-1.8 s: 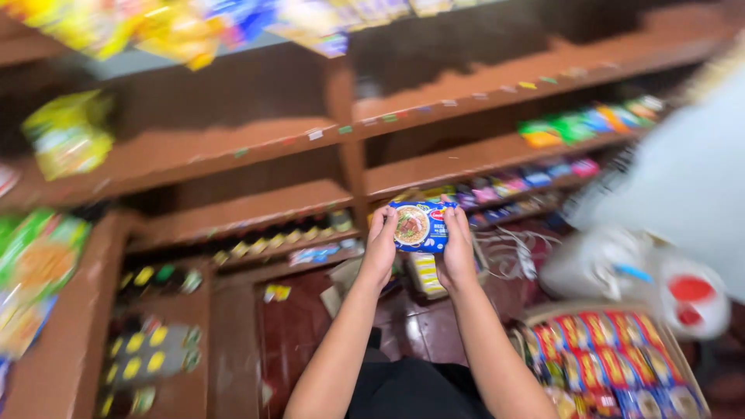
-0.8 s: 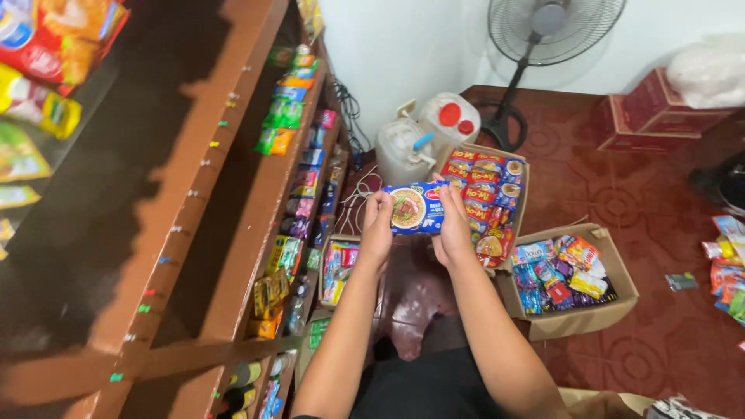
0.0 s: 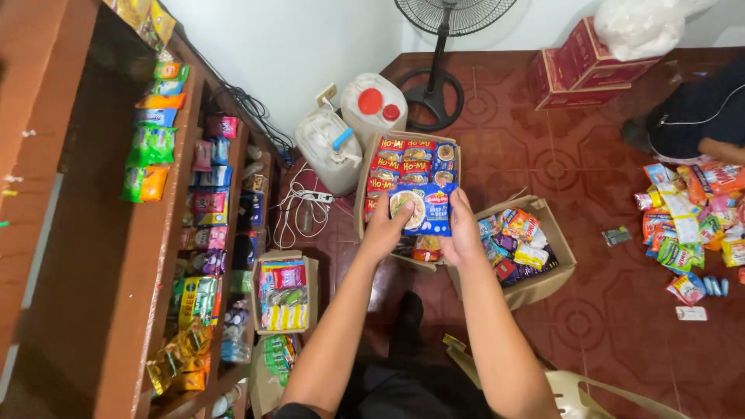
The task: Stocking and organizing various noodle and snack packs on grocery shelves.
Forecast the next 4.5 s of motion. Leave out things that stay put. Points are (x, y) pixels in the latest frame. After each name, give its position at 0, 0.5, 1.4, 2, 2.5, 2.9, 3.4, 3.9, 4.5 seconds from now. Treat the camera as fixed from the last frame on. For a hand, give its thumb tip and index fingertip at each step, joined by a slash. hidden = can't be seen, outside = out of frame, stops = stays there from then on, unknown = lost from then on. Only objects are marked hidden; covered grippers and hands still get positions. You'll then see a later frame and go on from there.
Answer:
dark blue Lucky Me noodle pack: (419, 211) (399, 215) (383, 243) (411, 250) (414, 247) (404, 243) stops
dark blue Lucky Me noodle pack: (449, 196) (439, 211) (413, 238) (434, 219) (435, 208) stops
left hand: (410, 204)/(407, 190) (398, 198)/(395, 193) (381, 223)/(379, 219) (424, 224)/(416, 216) (420, 227)/(416, 220) (421, 213)/(416, 207) (358, 198)/(362, 208) (261, 205)/(281, 197) (183, 222)/(191, 201)
right hand: (454, 191)/(440, 181) (450, 204)/(447, 199) (413, 239)/(426, 240) (435, 226)/(443, 229) (438, 221)/(441, 227) (441, 217)/(431, 220) (408, 206)/(397, 205) (361, 182)/(345, 178) (263, 157)/(242, 155)

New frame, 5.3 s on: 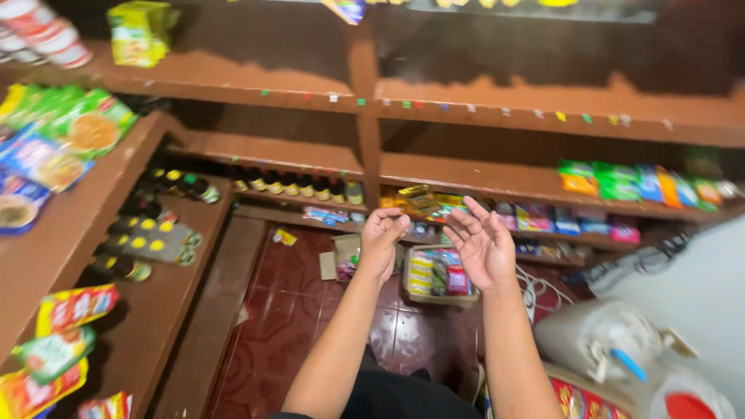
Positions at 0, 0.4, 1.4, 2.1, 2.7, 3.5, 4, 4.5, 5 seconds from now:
light blue Nissin Ramen pack: (44, 162) (44, 162) (44, 162) (44, 162) (59, 176) (6, 234) outside outside outside
left hand: (405, 219)/(397, 212) (293, 214)/(305, 211) (95, 238)/(96, 225) (67, 180)/(47, 184) (66, 183)/(39, 186) (17, 241)/(3, 240) outside outside outside
right hand: (495, 214)/(467, 201) (389, 187)/(364, 183) (165, 170)/(150, 180) (89, 153)/(84, 157) (84, 174)/(80, 165) (45, 198)/(36, 175) outside outside outside

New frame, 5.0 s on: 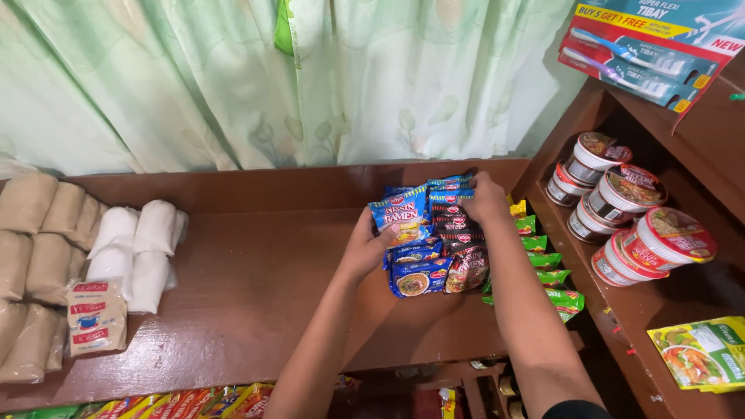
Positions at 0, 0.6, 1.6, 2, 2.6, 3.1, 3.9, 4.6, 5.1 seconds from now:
light blue Nissin Ramen pack: (402, 216) (392, 211) (394, 294) (412, 300) (519, 391) outside hidden hidden hidden
light blue Nissin Ramen pack: (451, 190) (473, 164) (463, 294) (471, 320) outside outside hidden hidden hidden
left hand: (397, 226)/(392, 208) (389, 221)/(384, 211) (363, 286)/(379, 282) (383, 285)/(402, 283) (491, 360)/(508, 369) outside unknown
right hand: (459, 202)/(475, 182) (496, 154)/(507, 129) (481, 308)/(461, 290) (515, 332)/(475, 304) outside outside unknown

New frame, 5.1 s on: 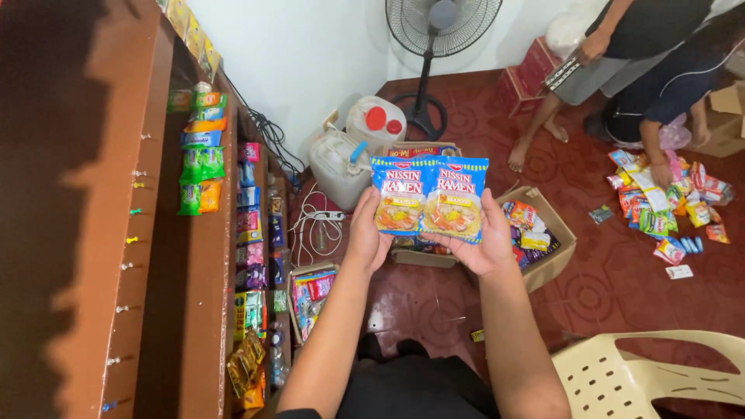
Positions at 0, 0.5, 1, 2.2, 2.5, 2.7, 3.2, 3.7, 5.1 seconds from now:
light blue Nissin Ramen pack: (400, 196) (396, 196) (411, 203) (443, 245) (446, 245) (441, 245) (418, 239) (403, 213) (400, 221)
light blue Nissin Ramen pack: (455, 199) (448, 199) (462, 210) (480, 247) (480, 246) (476, 247) (445, 242) (431, 215) (424, 227)
left hand: (374, 190)/(390, 185) (369, 191)/(386, 183) (391, 197)/(406, 188) (447, 245)/(444, 240) (450, 247)/(445, 244) (445, 248)/(440, 243) (420, 243)/(414, 240) (409, 233)/(405, 216) (402, 234)/(395, 239)
right hand: (490, 190)/(447, 184) (480, 191)/(440, 188) (491, 204)/(455, 198) (487, 255)/(476, 242) (488, 253)/(483, 247) (483, 254)/(480, 249) (447, 252)/(452, 248) (432, 228)/(444, 211) (429, 239)/(438, 231)

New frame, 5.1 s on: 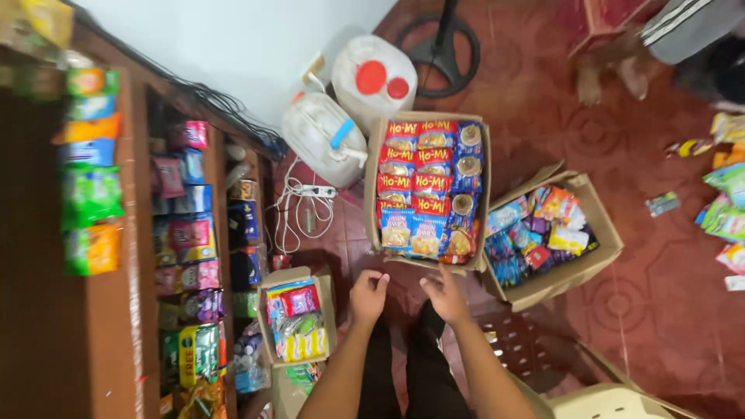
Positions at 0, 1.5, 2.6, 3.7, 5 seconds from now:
left hand: (387, 275)/(378, 277) (349, 277)/(350, 278) (353, 290)/(353, 279) outside outside
right hand: (424, 281)/(439, 262) (407, 290)/(429, 251) (418, 240)/(390, 242) outside outside

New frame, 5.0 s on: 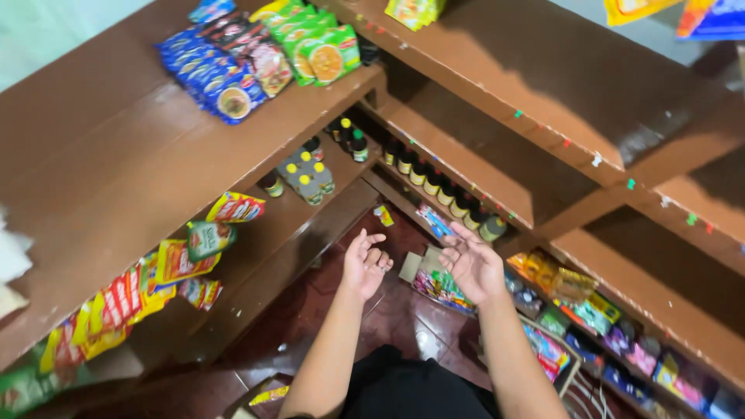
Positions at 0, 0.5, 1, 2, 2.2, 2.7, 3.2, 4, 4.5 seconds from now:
light blue Nissin Ramen pack: (213, 10) (213, 10) (213, 10) (213, 10) (222, 11) (217, 1) outside outside (185, 28)
left hand: (361, 231)/(381, 239) (338, 233)/(357, 236) (275, 160)/(285, 159) (210, 14)/(199, 13) (212, 17)/(199, 21) outside outside outside (190, 32)/(183, 25)
right hand: (473, 242)/(455, 225) (427, 224)/(402, 217) (340, 151)/(317, 144) outside (241, 6)/outside outside outside outside (256, 14)/outside

